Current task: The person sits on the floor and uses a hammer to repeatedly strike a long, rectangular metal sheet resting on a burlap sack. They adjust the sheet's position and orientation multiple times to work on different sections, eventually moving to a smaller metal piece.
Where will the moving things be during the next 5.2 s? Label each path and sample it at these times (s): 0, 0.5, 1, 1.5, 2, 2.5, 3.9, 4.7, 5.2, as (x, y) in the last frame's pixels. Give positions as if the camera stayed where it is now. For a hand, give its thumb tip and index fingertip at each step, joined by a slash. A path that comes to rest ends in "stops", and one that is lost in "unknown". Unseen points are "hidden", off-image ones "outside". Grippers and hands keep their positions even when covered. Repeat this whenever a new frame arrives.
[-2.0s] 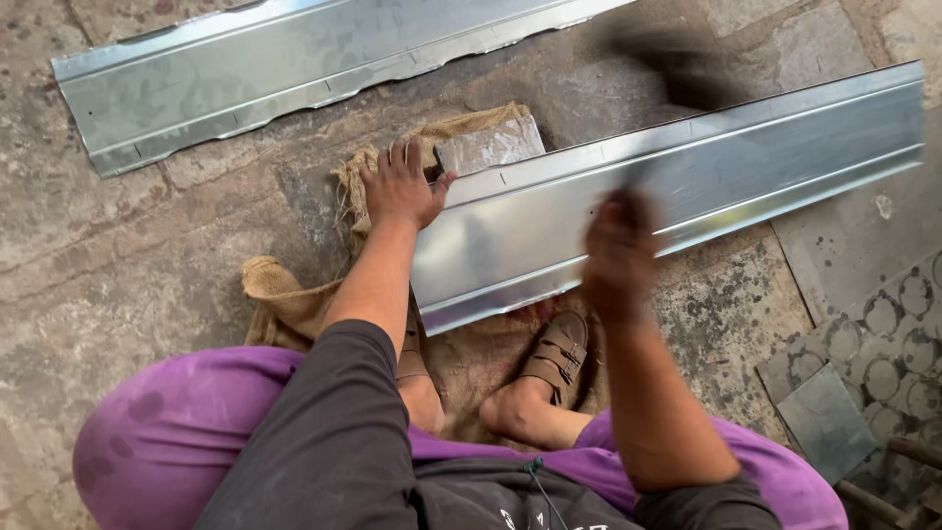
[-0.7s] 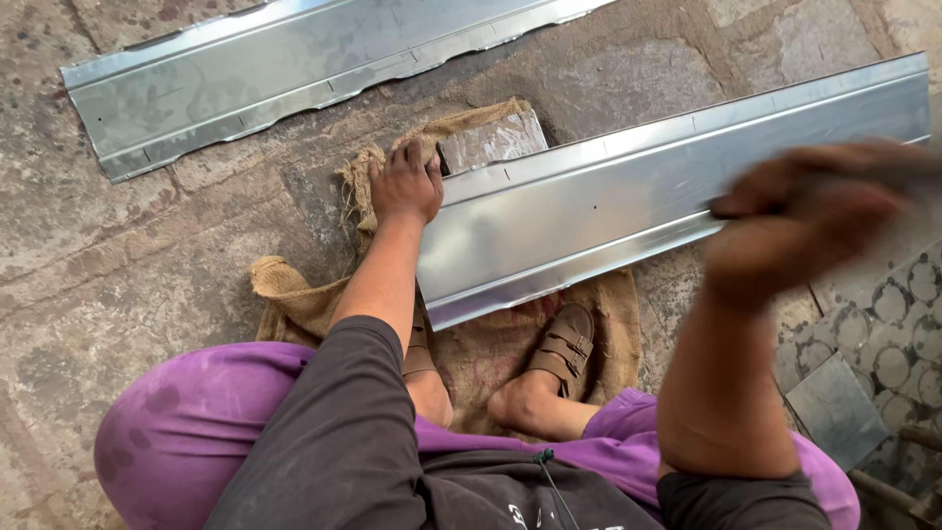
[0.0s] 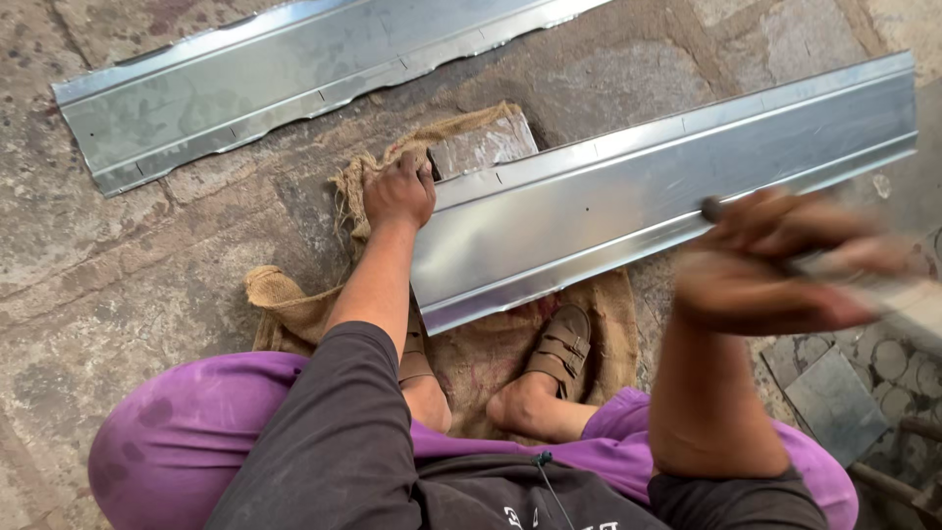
hammer with dark metal head: (890, 302) (845, 113) (614, 104) (555, 161) (566, 167) (565, 152) (573, 201) (533, 183) (865, 339)
long galvanized metal sheet: (662, 187) (670, 188) (668, 190) (667, 190) (670, 190) (669, 185) (611, 219) (594, 197) (595, 204)
left hand: (424, 165)/(409, 152) (454, 177)/(411, 157) (451, 179)/(412, 190) (451, 174)/(413, 188) (439, 160)/(414, 182) (429, 157)/(414, 175) (354, 200)/(333, 200) (350, 195)/(334, 192) (368, 186)/(353, 191)
right hand: (743, 235)/(717, 209) (729, 178)/(714, 173) (613, 182)/(597, 194) (565, 202)/(568, 208) (566, 213)/(567, 224) (560, 212)/(561, 219) (583, 242)/(589, 253) (538, 221)/(549, 231) (736, 306)/(719, 266)

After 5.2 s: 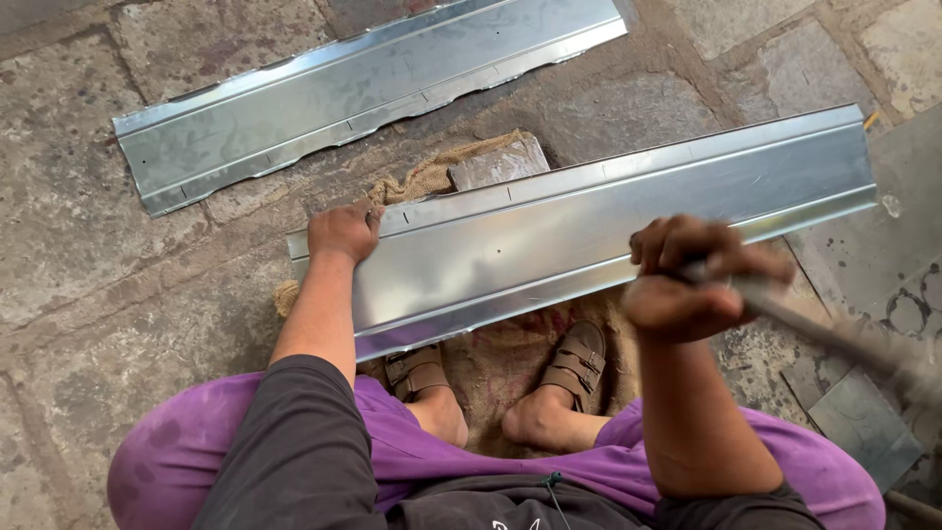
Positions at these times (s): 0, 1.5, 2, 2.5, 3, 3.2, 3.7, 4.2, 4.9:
hammer with dark metal head: (824, 336) (530, 175) (525, 205) (638, 233) (762, 237) (536, 195) (536, 197) (526, 202) (588, 208)
left hand: (380, 210)/(367, 215) (367, 203)/(354, 216) (367, 206)/(352, 217) (369, 204)/(350, 216) (372, 205)/(360, 219) (370, 204)/(357, 218) (395, 211)/(352, 229) (393, 212)/(356, 227) (387, 218)/(353, 238)
right hand: (706, 307)/(693, 274) (543, 222)/(540, 233) (545, 239)/(542, 239) (595, 261)/(589, 248) (642, 237)/(622, 237) (546, 236)/(548, 247) (546, 235)/(551, 251) (543, 243)/(547, 258) (574, 250)/(573, 258)

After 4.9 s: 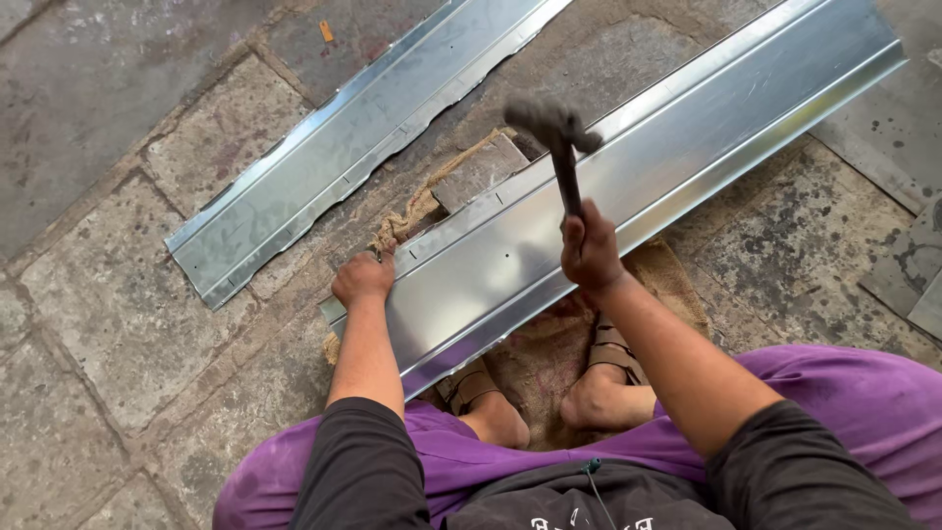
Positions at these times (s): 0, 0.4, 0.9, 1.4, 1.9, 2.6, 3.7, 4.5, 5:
hammer with dark metal head: (565, 174) (571, 180) (554, 197) (506, 215) (717, 55) (719, 47) outside (771, 213) (741, 27)
long galvanized metal sheet: (606, 199) (598, 207) (582, 224) (532, 238) (510, 239) (507, 231) stops
left hand: (393, 244)/(373, 272) (385, 244)/(357, 266) (351, 263)/(326, 280) (364, 245)/(334, 231) (414, 219)/(385, 239) (406, 214)/(383, 234) (405, 216)/(388, 244) stops
right hand: (563, 218)/(568, 226) (592, 219)/(596, 233) (572, 228)/(583, 238) (532, 248)/(546, 259) (647, 177)/(626, 191) (619, 176)/(606, 195) (647, 151)/(631, 149) (601, 191)/(599, 192) (647, 146)/(627, 160)

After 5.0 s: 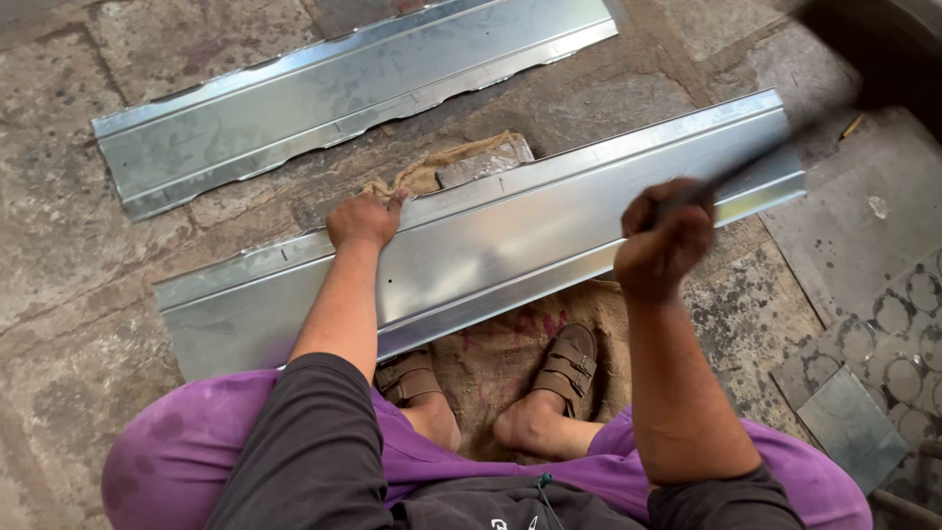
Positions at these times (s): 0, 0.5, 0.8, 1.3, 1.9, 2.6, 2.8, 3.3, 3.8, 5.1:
hammer with dark metal head: (802, 130) (630, 111) (556, 207) (530, 207) (549, 195) (621, 321) (611, 325) (617, 268) (574, 258) (756, 356)
long galvanized metal sheet: (493, 243) (497, 248) (512, 243) (520, 241) (518, 244) (493, 239) (495, 232) (500, 200) (502, 202) (532, 172)
left hand: (404, 192)/(374, 212) (402, 193)/(371, 207) (408, 193)/(376, 212) (405, 195)/(376, 213) (402, 197)/(368, 217) (409, 161)/(364, 174) (410, 158)/(364, 171) (408, 151)/(383, 156) (415, 304)/(413, 229) (407, 258)/(447, 226)
right hand: (680, 206)/(654, 212) (613, 196)/(595, 215) (550, 247)/(550, 250) (548, 245)/(553, 257) (553, 240)/(558, 253) (644, 358)/(658, 379) (636, 361)/(646, 375) (627, 315)/(633, 344) (587, 297)/(598, 304) (568, 284)/(565, 276)

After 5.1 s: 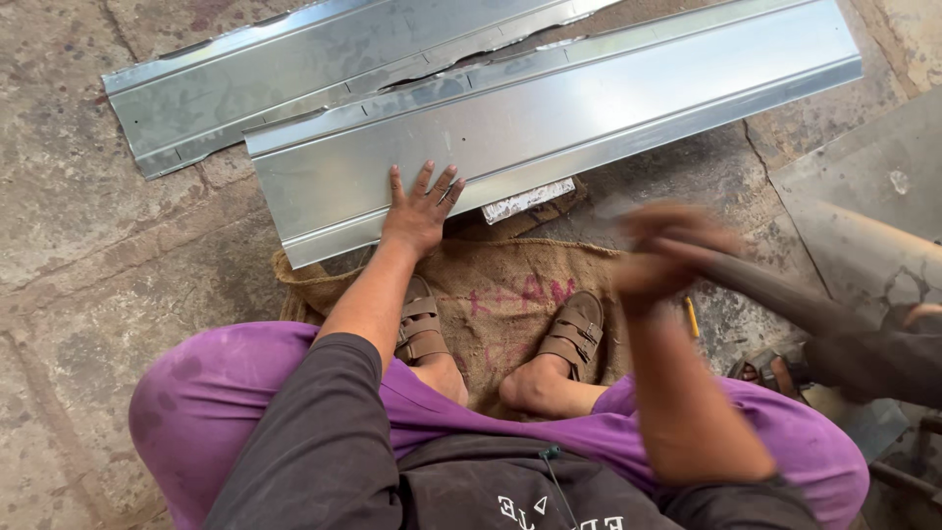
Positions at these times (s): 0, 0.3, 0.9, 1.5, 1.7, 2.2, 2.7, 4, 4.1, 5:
hammer with dark metal head: (780, 299) (585, 141) (564, 181) (560, 191) (845, 127) (590, 164) (554, 199) (626, 204) (572, 226) (529, 231)
long galvanized metal sheet: (552, 121) (553, 116) (560, 120) (571, 124) (570, 126) (561, 135) (554, 131) (563, 130) (565, 126) (566, 134)
right hand: (588, 229)/(584, 222) (594, 183)/(581, 212) (570, 213)/(566, 229) (570, 211)/(566, 221) (804, 180)/(764, 170) (612, 205)/(591, 230) (568, 229)/(564, 235) (604, 239)/(590, 232) (559, 246)/(555, 243) (543, 248)/(543, 250)

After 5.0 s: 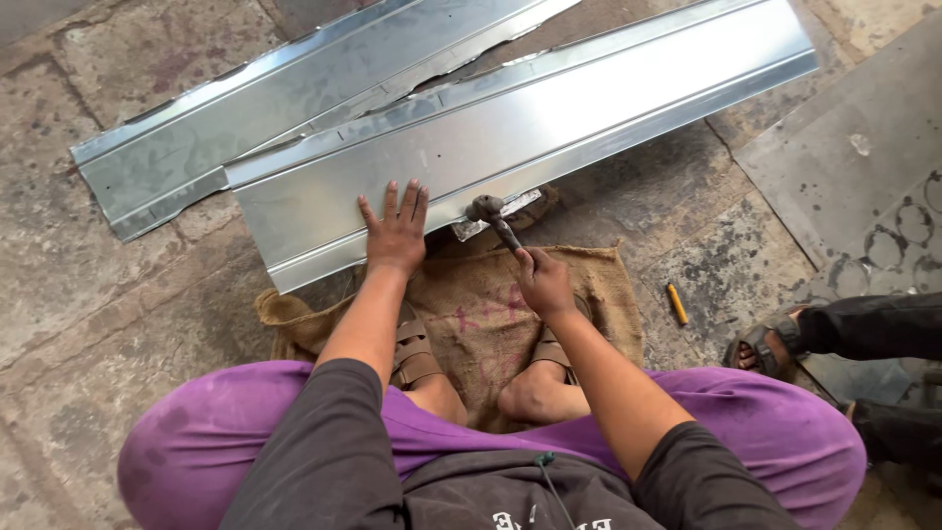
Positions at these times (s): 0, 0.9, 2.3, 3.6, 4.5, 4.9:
hammer with dark metal head: (505, 234) (572, 210) (567, 221) (560, 198) (570, 226) (568, 210)
long galvanized metal sheet: (530, 134) (473, 149) (470, 152) (474, 156) (463, 161) (464, 159)
left hand: (411, 221)/(423, 185) (365, 244)/(360, 181) (404, 225)/(417, 182) (407, 234)/(406, 182) stops
right hand: (521, 249)/(522, 251) (577, 227)/(577, 246) (548, 229)/(538, 228) (568, 216)/(568, 225) (555, 239)/(548, 239) (559, 242)/(549, 244)

